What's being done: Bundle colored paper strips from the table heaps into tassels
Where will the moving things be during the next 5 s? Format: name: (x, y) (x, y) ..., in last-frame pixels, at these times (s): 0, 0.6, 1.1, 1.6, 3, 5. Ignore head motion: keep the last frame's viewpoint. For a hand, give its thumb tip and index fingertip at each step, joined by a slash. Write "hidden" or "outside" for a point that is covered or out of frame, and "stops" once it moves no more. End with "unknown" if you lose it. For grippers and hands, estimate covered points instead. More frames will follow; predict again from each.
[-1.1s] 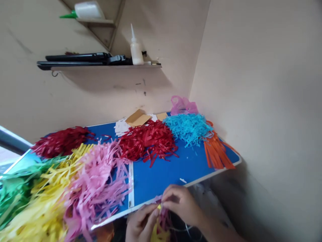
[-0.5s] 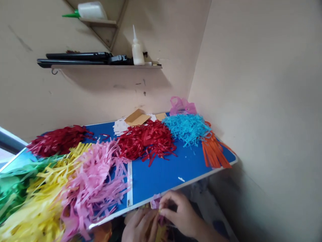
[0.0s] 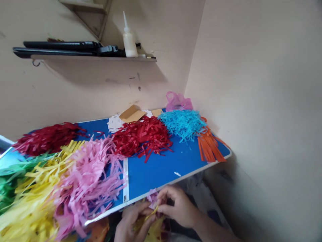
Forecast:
yellow paper tassel: (155, 229) (150, 234) (153, 237) (154, 237) outside hidden
left hand: (153, 217)/(150, 203) (152, 216)/(152, 210) (153, 217)/(156, 218) (149, 224)/(146, 228) (115, 228)/(113, 223) (6, 178)/outside
right hand: (159, 211)/(155, 205) (160, 207)/(157, 207) (163, 209)/(160, 210) (172, 203)/(171, 206) (178, 203)/(178, 209) unknown

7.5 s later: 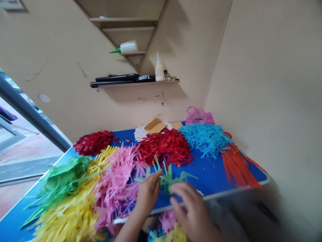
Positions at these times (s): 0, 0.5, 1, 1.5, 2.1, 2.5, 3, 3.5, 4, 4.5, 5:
green fringed paper sheet: (167, 180) (153, 179) (177, 182) (164, 191) (170, 189) (171, 189) (171, 188) (171, 186) (169, 184) (169, 181) (168, 180)
left hand: (159, 178)/(163, 172) (147, 201)/(159, 189) (170, 196)/(175, 190) (140, 206)/(147, 191) (160, 187)/(160, 190) (160, 185)/(158, 188) (163, 189)/(165, 190) (159, 195)/(162, 192) (159, 182)/(158, 188) (161, 185)/(163, 186) (163, 185)/(164, 184)
right hand: (173, 196)/(168, 187) (161, 185)/(156, 178) (183, 197)/(177, 186) (179, 195)/(175, 199) (178, 183)/(177, 185) (178, 182)/(179, 185) (178, 185)/(175, 188) (183, 192)/(177, 186) (176, 179)/(180, 184) (175, 183)/(176, 183) (175, 179)/(176, 182)

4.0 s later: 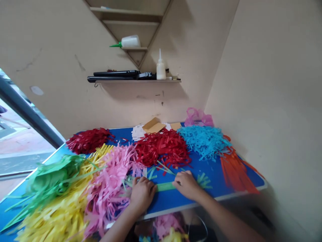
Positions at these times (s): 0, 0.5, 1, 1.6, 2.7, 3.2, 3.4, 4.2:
left hand: (156, 184)/(154, 190) (157, 187)/(159, 189) (159, 188)/(160, 186) (154, 189)/(155, 191) (153, 185)/(153, 188) (152, 186)/(158, 186) (157, 187)/(161, 189) (155, 188)/(154, 190)
right hand: (173, 181)/(176, 186) (171, 185)/(172, 185) (172, 181)/(172, 184) (175, 183)/(177, 186) (172, 180)/(173, 183) (171, 181)/(171, 181) (168, 183)/(169, 184) (173, 184)/(175, 185)

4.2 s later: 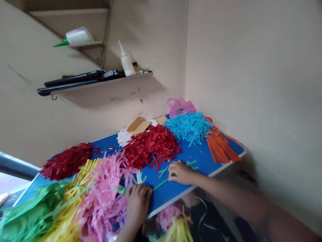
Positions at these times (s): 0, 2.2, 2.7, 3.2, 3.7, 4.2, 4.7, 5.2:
green fringed paper sheet: (160, 185) hidden hidden (176, 235) outside outside outside outside
right hand: (168, 178)/(170, 178) (174, 184)/(170, 179) (202, 138)/(203, 136) (173, 213)/(171, 212) (169, 214)/(170, 220) (175, 221)/(172, 223) (177, 223)/(173, 225) (172, 238)/(176, 233)

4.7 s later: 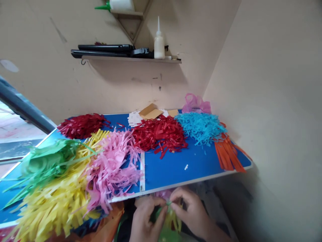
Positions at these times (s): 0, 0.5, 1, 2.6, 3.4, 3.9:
green fringed paper sheet: (168, 230) (168, 227) (167, 227) (161, 223) (167, 230) (149, 215)
white string: hidden hidden hidden (194, 205) (177, 213) (173, 205)
left hand: (164, 207)/(164, 207) (167, 216)/(168, 209) (164, 207)/(165, 205) (167, 203)/(163, 202) (175, 207)/(171, 207) (174, 210)/(169, 214)
right hand: (173, 203)/(170, 204) (169, 213)/(172, 210) (170, 202)/(170, 208) (200, 209)/(199, 215) (175, 208)/(176, 206) (174, 203)/(177, 209)

